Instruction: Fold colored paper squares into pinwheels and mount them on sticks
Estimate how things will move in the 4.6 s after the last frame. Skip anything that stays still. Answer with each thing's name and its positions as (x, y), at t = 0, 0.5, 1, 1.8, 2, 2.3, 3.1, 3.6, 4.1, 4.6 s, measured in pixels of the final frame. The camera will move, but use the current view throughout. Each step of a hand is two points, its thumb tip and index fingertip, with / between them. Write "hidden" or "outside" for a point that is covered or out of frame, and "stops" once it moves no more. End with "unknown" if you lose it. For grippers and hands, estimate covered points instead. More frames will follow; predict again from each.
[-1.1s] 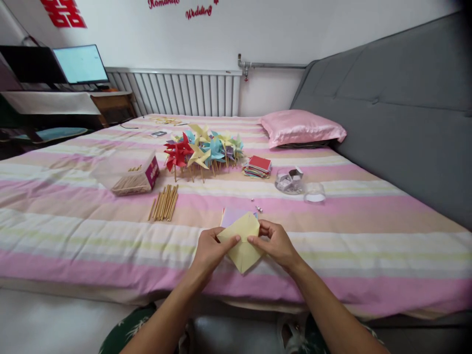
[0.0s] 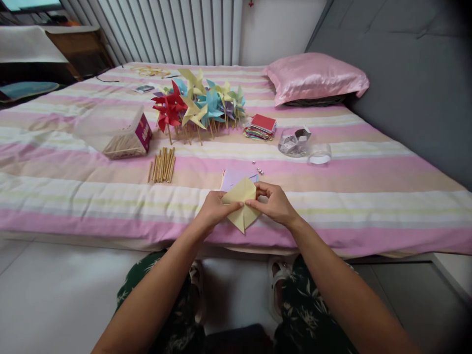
pale yellow paper square: (243, 204) (243, 204) (244, 207) (233, 194) (234, 194) (236, 193) (238, 191) (237, 189) (239, 186) (235, 156)
left hand: (246, 204)/(242, 204) (246, 205)/(241, 206) (246, 206)/(242, 205) (233, 192)/(233, 189) (236, 194)/(235, 193) (239, 193)/(237, 193) (243, 192)/(240, 193) (244, 191)/(240, 194) (245, 186)/(241, 187) (239, 154)/(235, 158)
right hand: (246, 201)/(244, 192) (247, 200)/(244, 190) (256, 187)/(256, 175) (246, 208)/(239, 202) (244, 209)/(241, 203) (246, 204)/(245, 204) (245, 195)/(249, 197) (245, 193)/(247, 195) (246, 189)/(250, 189) (270, 159)/(277, 152)

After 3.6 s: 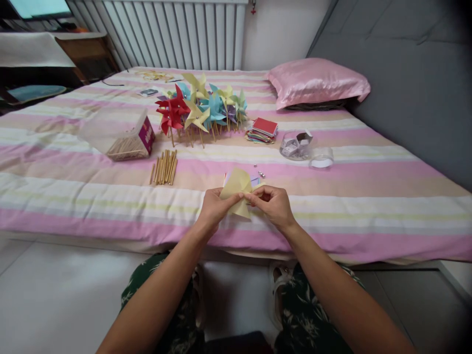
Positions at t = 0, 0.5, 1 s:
pale yellow paper square: (239, 193) (240, 189) (237, 159)
left hand: (246, 194)/(241, 197) (247, 190)/(243, 190) (241, 158)/(237, 161)
right hand: (246, 196)/(249, 198) (248, 192)/(251, 192) (272, 163)/(279, 156)

